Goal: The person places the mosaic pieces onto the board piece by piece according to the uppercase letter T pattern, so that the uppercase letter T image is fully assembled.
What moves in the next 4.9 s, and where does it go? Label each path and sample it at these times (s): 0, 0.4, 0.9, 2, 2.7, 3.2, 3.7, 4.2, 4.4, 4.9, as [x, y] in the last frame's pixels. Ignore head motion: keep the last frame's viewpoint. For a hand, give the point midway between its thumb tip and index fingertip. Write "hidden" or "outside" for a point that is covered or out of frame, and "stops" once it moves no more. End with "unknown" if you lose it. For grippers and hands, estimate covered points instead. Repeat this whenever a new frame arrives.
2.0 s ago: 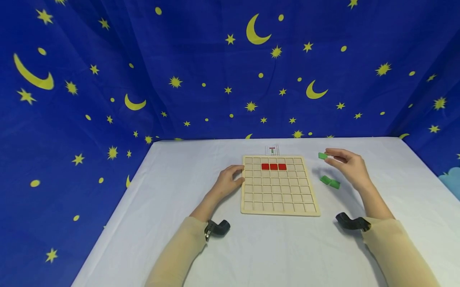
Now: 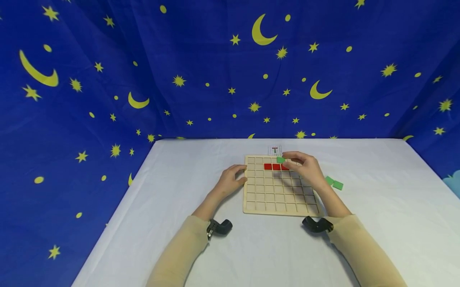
green square mosaic tile: [281, 160] [280, 164] [279, 168] [277, 173] stops
right hand: [281, 159] [280, 162] [279, 167] [277, 173] [279, 166] [286, 153] [314, 155] [334, 164] [335, 166] [341, 174]

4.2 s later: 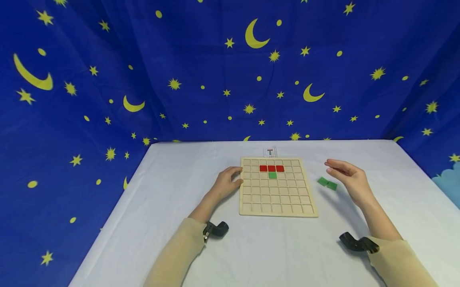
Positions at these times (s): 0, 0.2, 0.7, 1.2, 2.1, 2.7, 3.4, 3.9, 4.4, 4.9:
green square mosaic tile: [332, 186] [332, 186] [332, 186] [332, 186] [331, 185] [333, 182] [343, 167] [329, 161] [307, 159] [290, 163]
right hand: [327, 165] [328, 166] [334, 174] [334, 179] [333, 184] [335, 180] [344, 166] [331, 158] [308, 158] [290, 162]

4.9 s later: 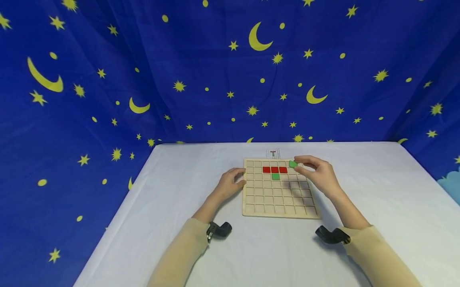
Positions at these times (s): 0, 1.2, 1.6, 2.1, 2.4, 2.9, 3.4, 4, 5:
green square mosaic tile: [293, 164] [278, 177] [277, 180] stops
right hand: [293, 163] [278, 176] [276, 180] [275, 182] [275, 183] [278, 172] [297, 165] [326, 166] [331, 180]

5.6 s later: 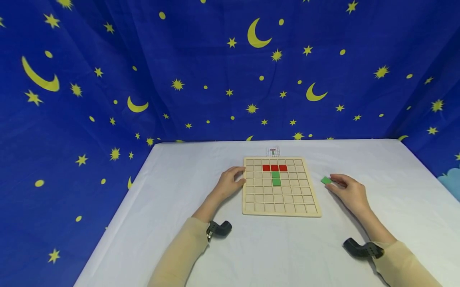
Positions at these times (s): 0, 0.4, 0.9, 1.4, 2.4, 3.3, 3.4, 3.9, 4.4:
green square mosaic tile: [326, 181] [326, 181] [329, 177] [328, 165] [280, 170] [277, 185] [278, 186] stops
right hand: [329, 180] [329, 180] [333, 175] [331, 165] [283, 169] [279, 185] [279, 186] stops

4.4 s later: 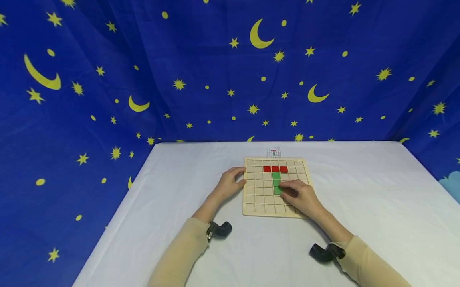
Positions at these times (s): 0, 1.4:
right hand: [278, 190] [313, 161]

